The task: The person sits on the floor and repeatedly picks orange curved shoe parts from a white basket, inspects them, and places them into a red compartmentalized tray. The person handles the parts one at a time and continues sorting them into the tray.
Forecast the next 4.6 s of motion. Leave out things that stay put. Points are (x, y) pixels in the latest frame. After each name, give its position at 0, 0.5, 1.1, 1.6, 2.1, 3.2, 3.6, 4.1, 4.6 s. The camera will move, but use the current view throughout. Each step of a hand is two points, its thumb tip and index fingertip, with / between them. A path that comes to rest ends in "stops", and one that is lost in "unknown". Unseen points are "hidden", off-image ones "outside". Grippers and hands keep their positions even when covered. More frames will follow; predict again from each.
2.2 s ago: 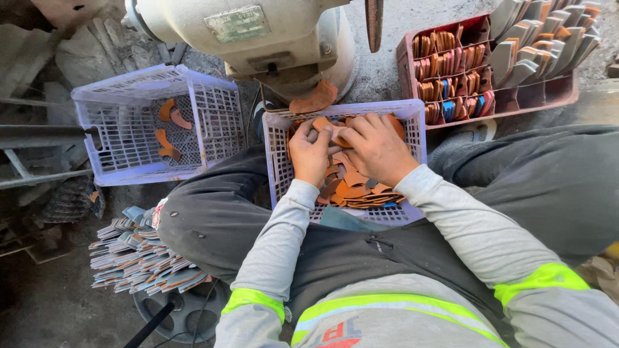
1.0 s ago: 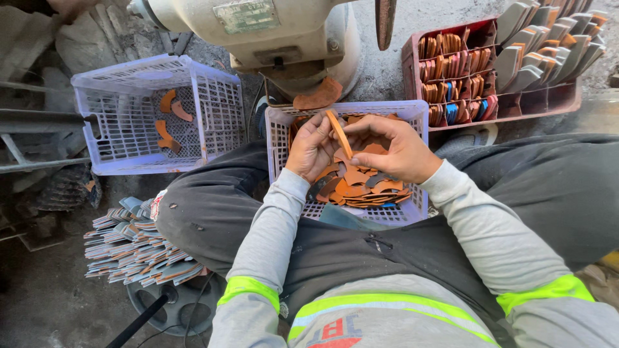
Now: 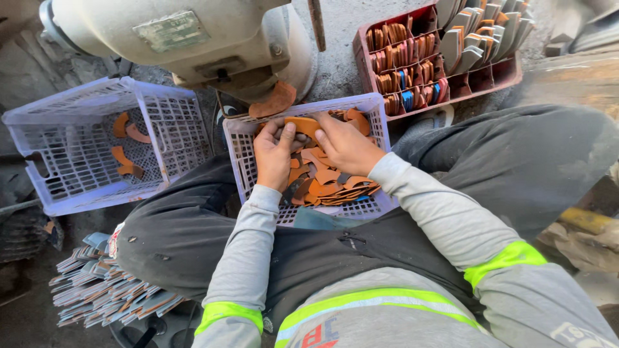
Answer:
orange curved shoe part: (303, 127) (322, 126) (331, 131) outside (427, 16) hidden hidden hidden hidden
left hand: (293, 124)/(296, 121) (297, 125)/(301, 118) (321, 145)/(323, 140) (319, 157)/(315, 144) (323, 156)/(317, 145) (309, 153)/(303, 141) (246, 136)/(247, 132) (285, 139)/(259, 135) (327, 156)/(330, 144)
right hand: (318, 133)/(313, 115) (329, 116)/(331, 114) (336, 115)/(337, 113) outside (428, 13)/(435, 14) (411, 24)/(425, 19) (418, 10)/(415, 7) (348, 182)/(347, 169) (346, 145)/(344, 129)

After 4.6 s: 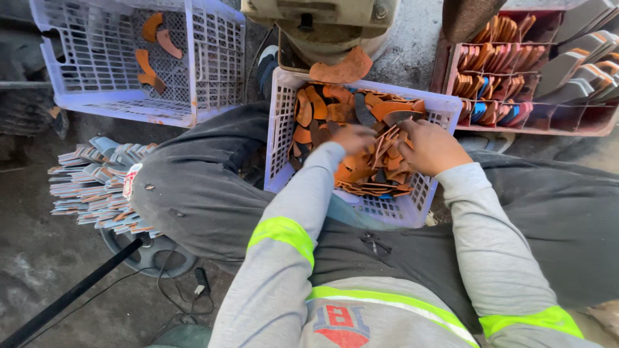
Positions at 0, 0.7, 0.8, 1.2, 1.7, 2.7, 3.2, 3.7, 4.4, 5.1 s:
orange curved shoe part with dark backing: hidden hidden hidden hidden hidden (367, 108) (361, 113) (355, 118) (363, 129) (386, 120)
left hand: (367, 142)/(373, 128) (315, 121)/(300, 108) (314, 123)/(299, 112) (320, 135)/(314, 122) (324, 115)/(320, 110) (361, 115)/(369, 94) (342, 88)/(352, 74) (343, 88)/(351, 77) (327, 126)/(315, 121) (351, 147)/(338, 130)
right hand: (398, 143)/(401, 124) (399, 140)/(400, 121) (398, 141)/(398, 121) (342, 130)/(346, 126) (346, 123)/(351, 112) (374, 136)/(371, 103) (370, 143)/(367, 116) (364, 151)/(369, 126) (369, 157)/(381, 139) (392, 147)/(403, 128)

